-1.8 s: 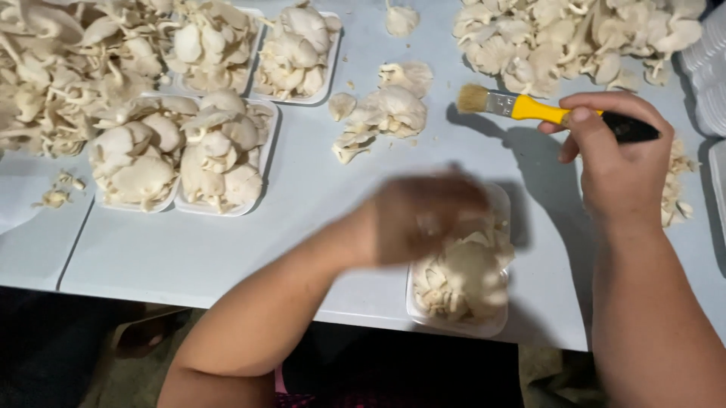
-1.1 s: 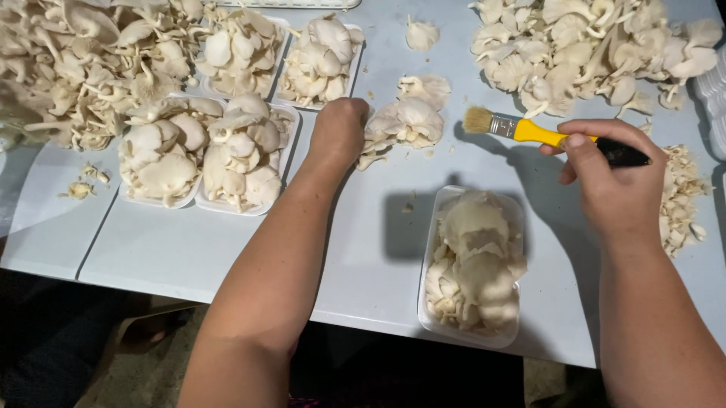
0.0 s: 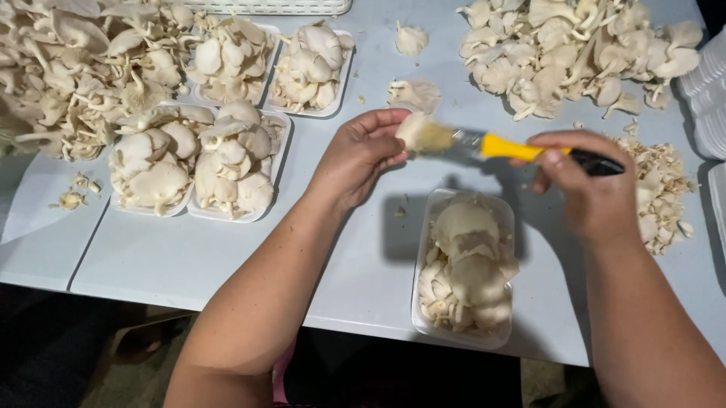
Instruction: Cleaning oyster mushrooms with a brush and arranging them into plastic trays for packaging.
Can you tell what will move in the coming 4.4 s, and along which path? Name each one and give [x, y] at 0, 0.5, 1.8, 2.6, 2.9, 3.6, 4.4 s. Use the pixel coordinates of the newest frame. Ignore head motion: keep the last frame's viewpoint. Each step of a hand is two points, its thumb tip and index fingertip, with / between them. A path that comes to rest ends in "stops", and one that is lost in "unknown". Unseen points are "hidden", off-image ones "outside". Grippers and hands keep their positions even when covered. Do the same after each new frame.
yellow and black paintbrush: [517, 150] [526, 151] [550, 125] [528, 120] [504, 91] [526, 104] [512, 115]
left hand: [406, 148]/[410, 119] [419, 153]/[423, 122] [503, 206]/[500, 216] [557, 246]/[528, 238] [529, 210]/[529, 205] [365, 122]/[372, 108] [342, 153]/[359, 152]
right hand: [548, 153]/[535, 148] [561, 150]/[543, 147] [559, 138]/[556, 125] [540, 131]/[536, 122] [503, 119]/[500, 99] [528, 129]/[524, 118] [513, 148]/[511, 134]

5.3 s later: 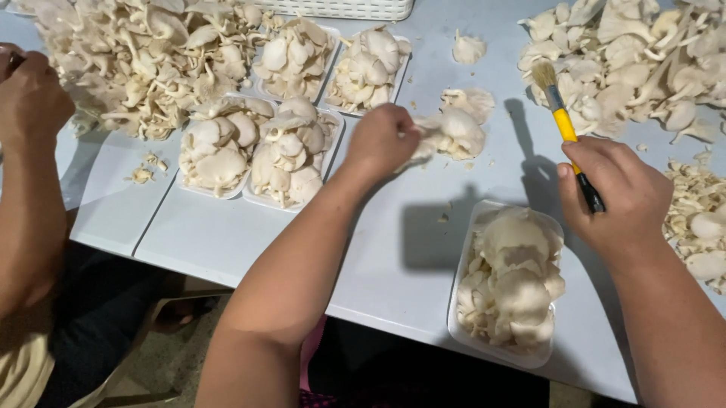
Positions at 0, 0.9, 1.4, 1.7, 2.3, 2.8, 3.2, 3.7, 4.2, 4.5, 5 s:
yellow and black paintbrush: [567, 130] [572, 134] [584, 131] [556, 154] [560, 162] [595, 142] [542, 169] [553, 165] [567, 154] [574, 153] [588, 141]
large oyster mushroom: [461, 129] [466, 133] [469, 107] [472, 126] [463, 119] [462, 122] [441, 152] [441, 138] [464, 119] [459, 118] [464, 122]
left hand: [412, 134]/[413, 142] [440, 144]/[452, 130] [453, 125]/[451, 103] [452, 127]/[455, 122] [445, 119]/[445, 117] [441, 126]/[444, 120] [440, 134]/[455, 123] [429, 128]/[441, 109] [437, 139]/[453, 118] [450, 134]/[455, 125] [457, 133]/[460, 131]
right hand: [568, 160]/[564, 151] [571, 157]/[567, 148] [583, 157]/[579, 146] [590, 169]/[572, 156] [586, 171]/[570, 162] [617, 157]/[607, 144] [570, 181]/[553, 168] [581, 174]/[566, 162] [599, 163]/[581, 153] [597, 165]/[585, 155] [602, 163]/[598, 148]

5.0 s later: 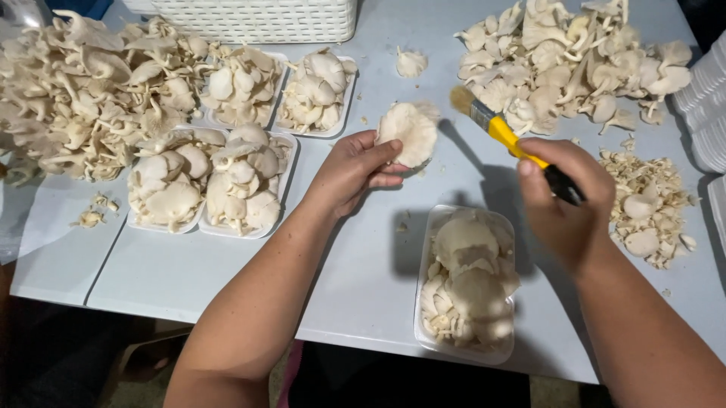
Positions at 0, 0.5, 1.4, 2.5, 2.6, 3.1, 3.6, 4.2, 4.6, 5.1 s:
yellow and black paintbrush: [514, 143] [510, 166] [543, 141] [538, 138] [539, 137] [541, 137] [535, 140] [521, 146] stops
large oyster mushroom: [408, 134] [404, 130] [483, 222] [476, 240] stops
flat ribbed oyster mushroom: [416, 117] [416, 117] [416, 117] [416, 117] [416, 117] [416, 117] [415, 126] [407, 142] stops
left hand: [401, 146]/[406, 143] [386, 130]/[390, 140] [463, 240]/[482, 215] [504, 266]/[514, 240] [506, 221]/[495, 222] [391, 114]/[398, 95] [378, 114]/[400, 116] [370, 137]/[383, 139] [369, 145]/[382, 141] [367, 148]/[381, 148]
right hand: [529, 162]/[524, 148] [534, 169]/[522, 161] [555, 143]/[546, 135] [552, 143]/[545, 137] [554, 142]/[544, 134] [550, 147]/[543, 137] [544, 148]/[537, 144] [527, 156]/[522, 149] stops

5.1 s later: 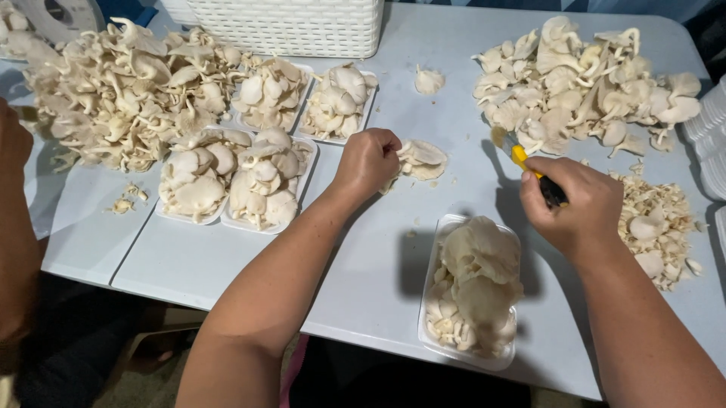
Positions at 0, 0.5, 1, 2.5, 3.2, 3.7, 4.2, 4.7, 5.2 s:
yellow and black paintbrush: [525, 162] [551, 152] outside [547, 162] [579, 154] [568, 158] stops
small oyster mushroom: hidden hidden hidden [443, 151] [497, 196] [448, 297] [453, 296] [456, 303] [454, 303]
left hand: [383, 156]/[396, 157] [371, 166]/[380, 168] [615, 173]/[598, 180] [424, 161]/[429, 146] [468, 210]/[471, 200] [445, 327]/[442, 316] [442, 332]/[457, 320] [461, 346]/[475, 334] [453, 331]/[463, 322]
right hand: [533, 171]/[527, 166] [558, 164]/[553, 151] outside [569, 160]/[560, 154] [590, 155]/[582, 147] [575, 163]/[565, 157] [571, 167]/[564, 161] stops

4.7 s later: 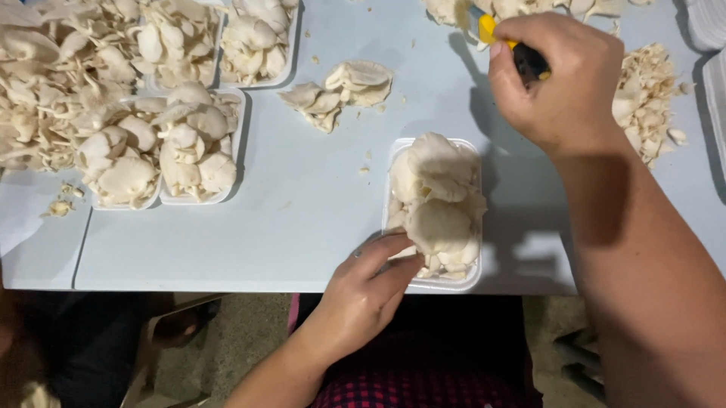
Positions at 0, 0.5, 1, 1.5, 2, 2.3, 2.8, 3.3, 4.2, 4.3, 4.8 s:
left hand: [409, 272]/[421, 258] [401, 259]/[409, 249] [393, 258]/[414, 251] [413, 263]/[425, 250] [422, 276]/[423, 257] [425, 276]/[419, 241] [493, 295]/[482, 224] [466, 253]/[491, 228] [488, 308]/[496, 245] [408, 241]/[413, 204] [369, 271]/[377, 242]
right hand: [503, 44]/[494, 39] [504, 44]/[495, 42] [505, 43]/[496, 39] [501, 45]/[495, 36] [505, 45]/[497, 39] [500, 45]/[495, 36] [498, 50]/[494, 40] [494, 53]/[489, 43] [492, 54]/[486, 42] [496, 53]/[488, 42] [486, 48]/[485, 37]

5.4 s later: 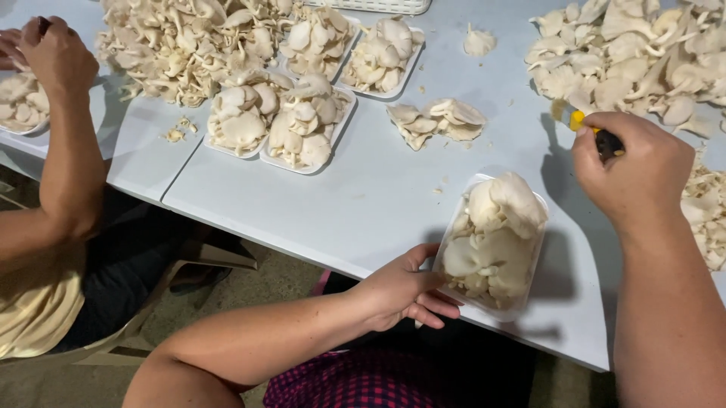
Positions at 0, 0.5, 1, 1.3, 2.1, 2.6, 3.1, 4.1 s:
yellow and black paintbrush: [583, 124] [584, 125] [584, 125] [583, 126] [581, 128] [577, 129] [556, 122] [549, 127]
white tray filled with mushrooms: [491, 244] [487, 245] [420, 196] [367, 184] [367, 158] [368, 151] stops
left hand: [451, 273]/[449, 250] [431, 282]/[433, 251] [372, 249]/[383, 216] [327, 234]/[335, 207] [326, 193]/[333, 175] [335, 202]/[324, 189] [588, 326]/[624, 325] outside
right hand: [594, 132]/[585, 122] [591, 131]/[585, 121] [594, 130]/[586, 121] [595, 135]/[587, 123] [592, 134]/[586, 124] [584, 138]/[579, 126] [546, 140]/[543, 131] [546, 142]/[542, 126]

